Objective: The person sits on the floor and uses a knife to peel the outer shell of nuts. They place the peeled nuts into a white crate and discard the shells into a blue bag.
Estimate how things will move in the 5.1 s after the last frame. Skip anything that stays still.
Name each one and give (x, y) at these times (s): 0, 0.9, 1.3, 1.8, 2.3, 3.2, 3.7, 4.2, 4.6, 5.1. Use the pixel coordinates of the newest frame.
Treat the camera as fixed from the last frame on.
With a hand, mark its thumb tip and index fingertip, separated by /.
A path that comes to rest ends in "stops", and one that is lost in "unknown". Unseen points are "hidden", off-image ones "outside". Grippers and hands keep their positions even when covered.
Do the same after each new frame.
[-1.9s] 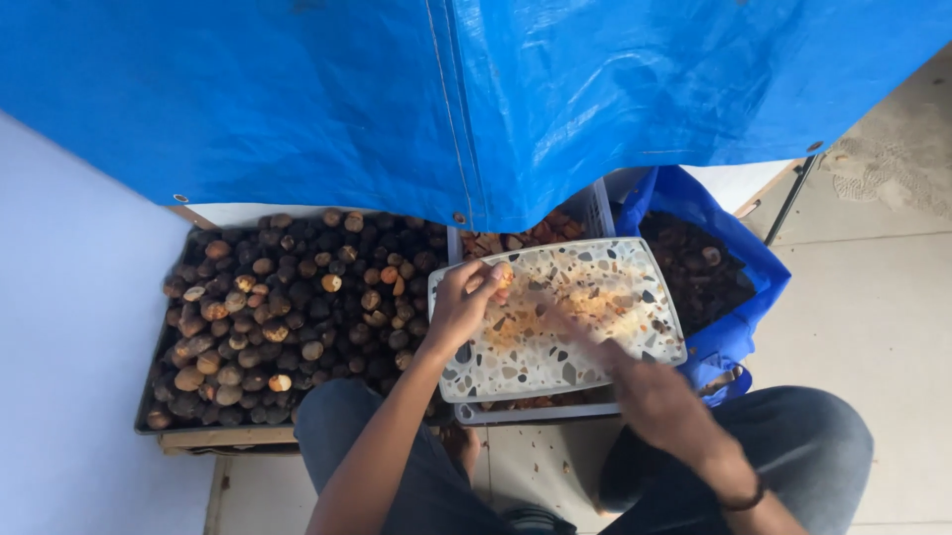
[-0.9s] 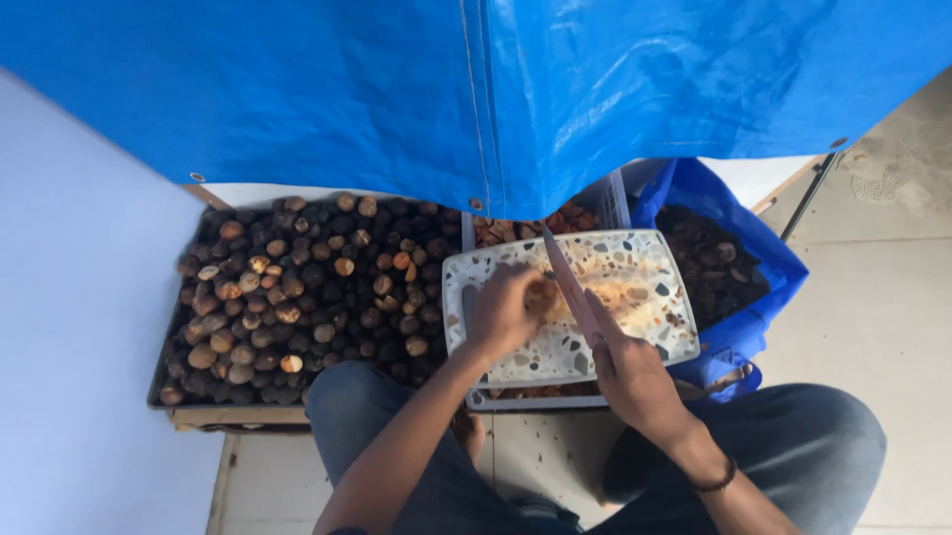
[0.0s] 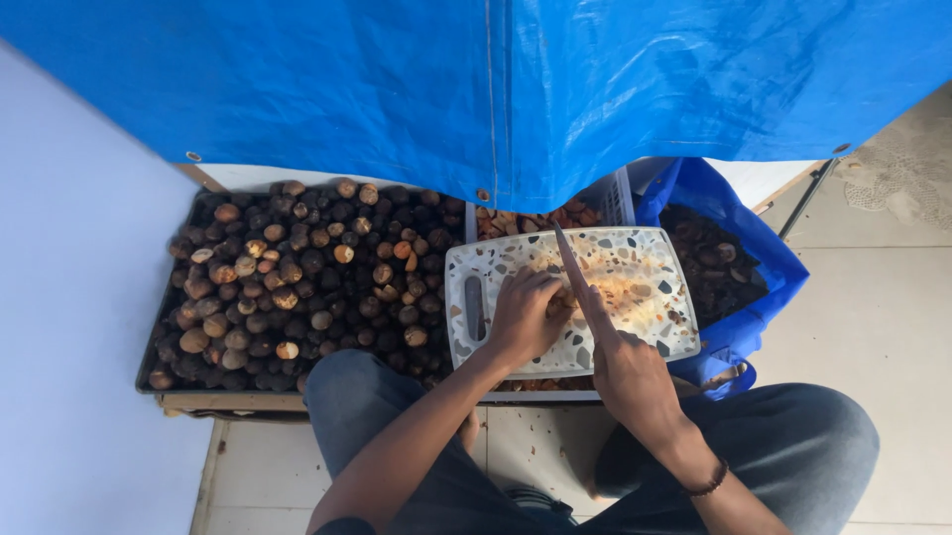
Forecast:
pink-bladed knife: (577, 284) (574, 276) (573, 276) (574, 274) (571, 269) (577, 267) (614, 253) (618, 257) (627, 250) (620, 257)
peeled orange nut: (562, 303) (563, 298) (564, 295) (564, 293) (562, 286) (575, 289) (573, 282) (576, 277) (551, 207) hidden
left hand: (568, 303)/(559, 310) (577, 303)/(564, 303) (577, 301)/(564, 298) (571, 296)/(564, 297) (565, 262)/(552, 261) (597, 218)/(546, 204) (587, 249)/(565, 227) (576, 286)/(593, 255) (530, 238)/(550, 219) (535, 238)/(542, 223)
right hand: (611, 350)/(593, 286) (604, 348)/(583, 285) (602, 344)/(584, 280) (597, 338)/(580, 277) (593, 339)/(576, 281) (595, 328)/(583, 273) (628, 288)/(618, 255) (635, 292)/(626, 266) (653, 292)/(639, 267) (643, 298)/(632, 264)

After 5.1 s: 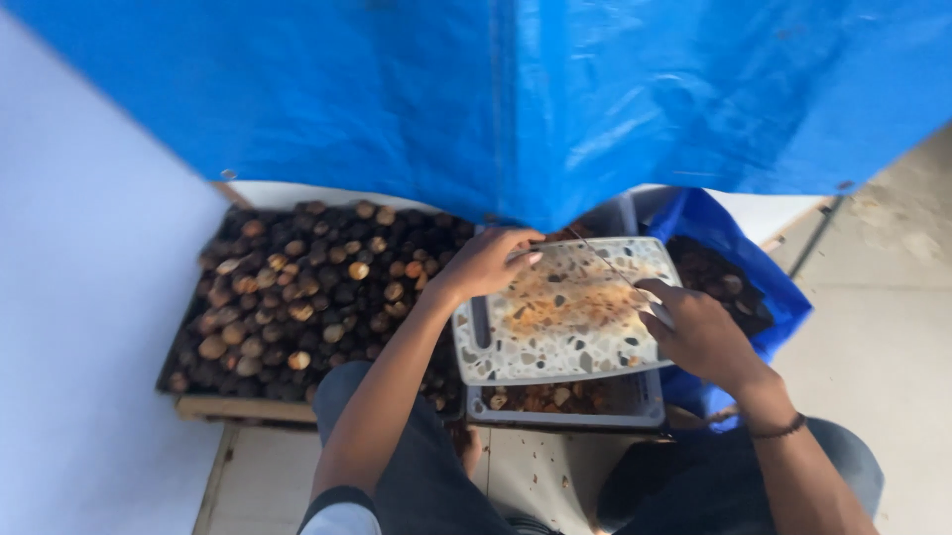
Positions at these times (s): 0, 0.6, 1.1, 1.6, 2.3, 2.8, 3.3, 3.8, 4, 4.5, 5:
pink-bladed knife: (619, 276) (562, 296) (555, 295) (560, 293) (558, 293) (554, 293) (551, 293) (552, 294) (555, 295) (589, 282) (629, 287)
round brown nut: (422, 353) (422, 353) (422, 353) (422, 353) (422, 353) (422, 353) (422, 353) (425, 342) (430, 344) (477, 274) (580, 283)
left hand: (538, 255)/(545, 242) (356, 242)/(364, 245) (236, 276)/(251, 272) (258, 262)/(271, 253) (422, 262)/(433, 245) (337, 255)/(352, 259) (411, 335)/(409, 334) (430, 355)/(422, 344) (422, 353)/(428, 337) (484, 286)/(487, 267) (588, 299)/(589, 271)
right hand: (641, 317)/(631, 284) (607, 335)/(585, 288) (594, 327)/(578, 288) (597, 325)/(581, 284) (595, 331)/(581, 280) (592, 328)/(575, 268) (587, 328)/(572, 272) (590, 331)/(571, 277) (591, 330)/(574, 280) (622, 305)/(622, 313) (657, 326)/(650, 313)

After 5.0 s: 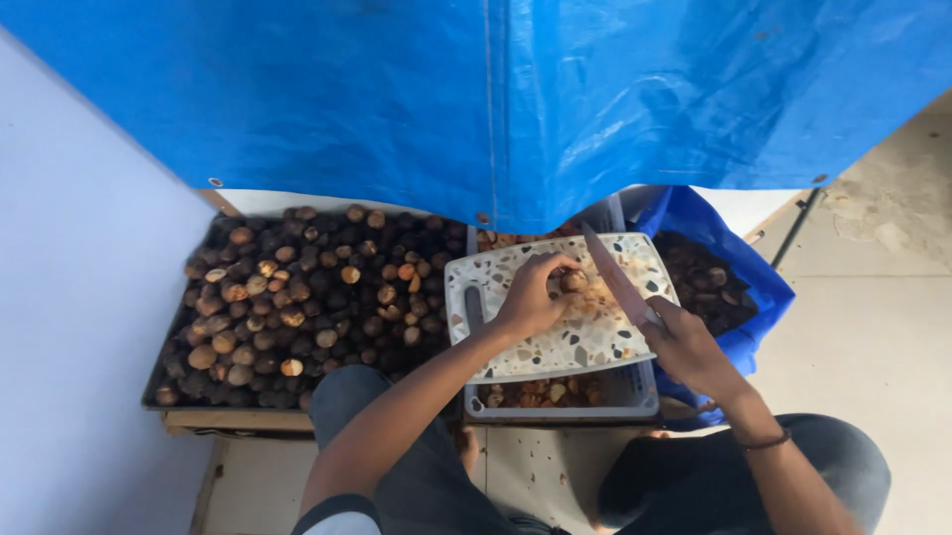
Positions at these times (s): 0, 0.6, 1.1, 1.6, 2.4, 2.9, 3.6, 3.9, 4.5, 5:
pink-bladed knife: (619, 284) (601, 287) (600, 283) (583, 279) (574, 273) (575, 273) (563, 270) (555, 265) stops
round brown nut: (571, 281) (573, 288) (573, 290) (568, 294) (563, 294) (563, 296) (555, 294) stops
left hand: (580, 296)/(579, 269) (582, 294)/(580, 273) (579, 299)/(573, 287) (581, 305)/(575, 290) (574, 304)/(573, 295) (569, 302)/(566, 294) (564, 297)/(562, 297) (563, 239)/(545, 243) (580, 227)/(548, 215) (572, 225)/(543, 217)
right hand: (648, 321)/(640, 308) (624, 344)/(612, 296) (623, 335)/(611, 287) (607, 330)/(596, 283) (596, 328)/(585, 277) (583, 333)/(578, 281) (581, 322)/(571, 266) (577, 340)/(567, 275) (571, 316)/(561, 266) (566, 308)/(561, 263)

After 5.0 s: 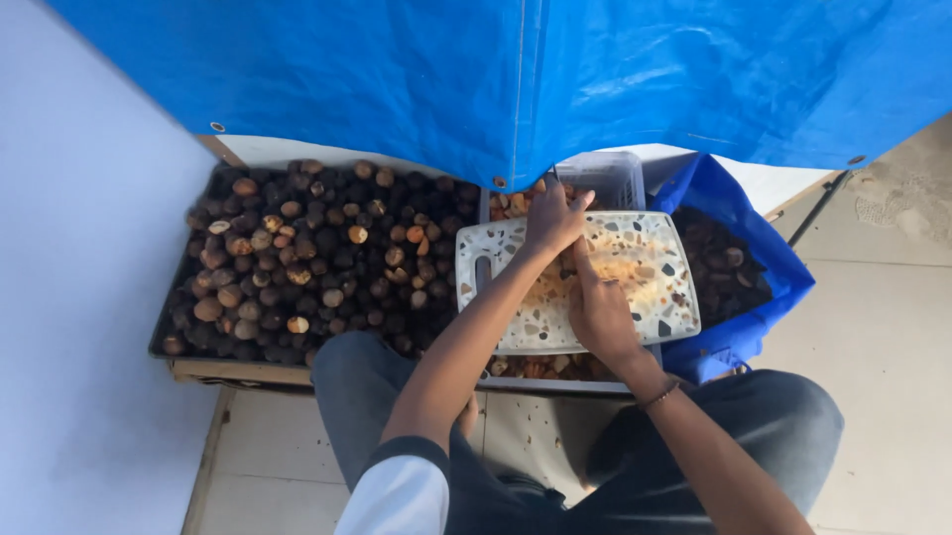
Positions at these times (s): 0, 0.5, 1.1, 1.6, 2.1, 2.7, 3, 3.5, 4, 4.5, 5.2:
pink-bladed knife: (570, 230) (574, 235) (573, 241) (598, 256) (621, 251) (657, 287) (612, 251) (571, 275) (566, 281) (573, 268) (567, 279)
round brown nut: (568, 260) (568, 260) (569, 261) (561, 260) (567, 258) (552, 248) (560, 262) (569, 261) stops
left hand: (589, 195)/(558, 185) (586, 189)/(563, 216) (552, 224)/(604, 236) (555, 254)/(559, 240) (560, 261)/(578, 224) (549, 235)/(558, 238) (561, 250)/(571, 234) (566, 275)/(569, 244) (569, 270)/(575, 246) (569, 266)/(575, 250) (566, 259)/(575, 244)
right hand: (578, 282)/(577, 236) (581, 275)/(578, 231) (578, 283)/(571, 274) (606, 284)/(604, 257) (635, 289)/(635, 275) (658, 301)/(660, 290) (631, 297)/(627, 274) (601, 320)/(594, 269) (598, 326)/(590, 273) (596, 316)/(588, 269) (600, 323)/(595, 268)

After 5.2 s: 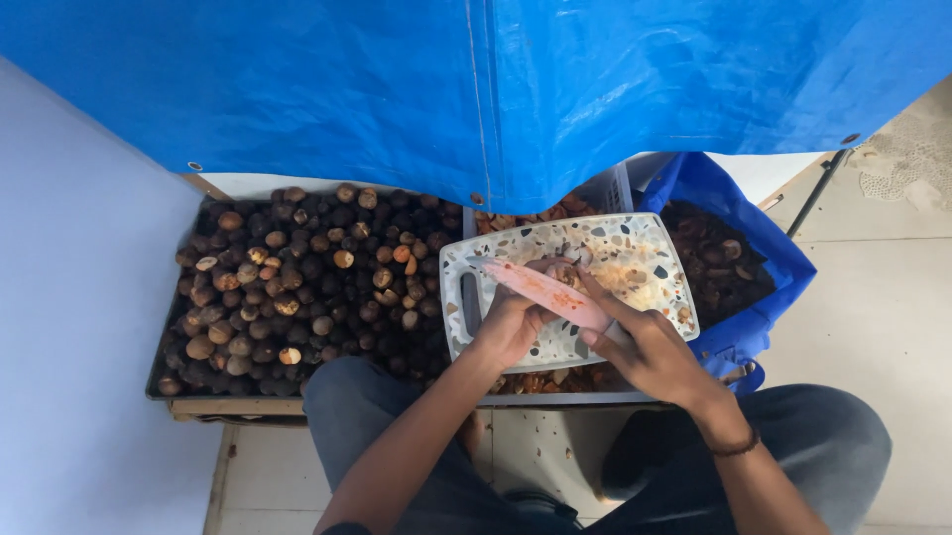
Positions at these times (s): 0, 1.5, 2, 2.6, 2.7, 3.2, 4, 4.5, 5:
pink-bladed knife: (550, 296) (545, 253) (549, 267) (549, 265) (549, 266) (544, 274) (560, 260) (557, 261) (550, 259)
round brown nut: (564, 276) (560, 236) (561, 240) (563, 245) stops
left hand: (552, 271)/(561, 255) (547, 250)/(548, 229) (540, 239)/(546, 228) (545, 243)/(551, 227) (547, 244)/(553, 228) (552, 249)/(559, 233) (564, 260)/(564, 238) (570, 265)/(567, 253) (567, 261)/(566, 259)
right hand: (589, 340)/(578, 282) (582, 289)/(569, 227) (592, 302)/(579, 235) (590, 304)/(579, 229) (590, 305)/(580, 230) (585, 309)/(563, 250) (596, 301)/(582, 238) (587, 296)/(571, 241) (590, 302)/(574, 262)

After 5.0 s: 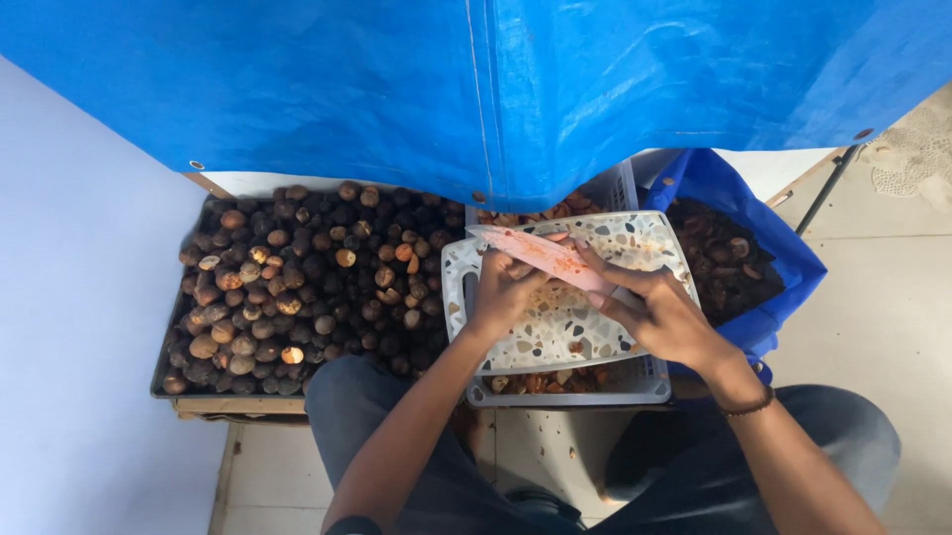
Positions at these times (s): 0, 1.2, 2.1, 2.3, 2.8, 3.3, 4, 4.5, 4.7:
pink-bladed knife: (550, 260) (554, 272) (549, 283) (544, 284) (578, 235) (552, 265) (621, 196) (613, 218) (581, 255)
round brown nut: (564, 250) (566, 257) (564, 265) (562, 268) (563, 267) (564, 258) (552, 255) (532, 247) (541, 283)
left hand: (568, 262)/(566, 261) (554, 270)/(559, 244) (553, 259)/(557, 249) (552, 261)/(555, 252) (557, 262)/(555, 240) (562, 272)/(557, 242) (558, 257)/(551, 236) (540, 241)/(528, 224) (554, 279)/(559, 276)
right hand: (591, 304)/(575, 263) (597, 311)/(580, 259) (589, 312)/(565, 252) (589, 315)/(564, 254) (618, 288)/(610, 230) (595, 304)/(575, 245) (641, 254)/(628, 223) (645, 279)/(632, 225) (613, 296)/(600, 263)

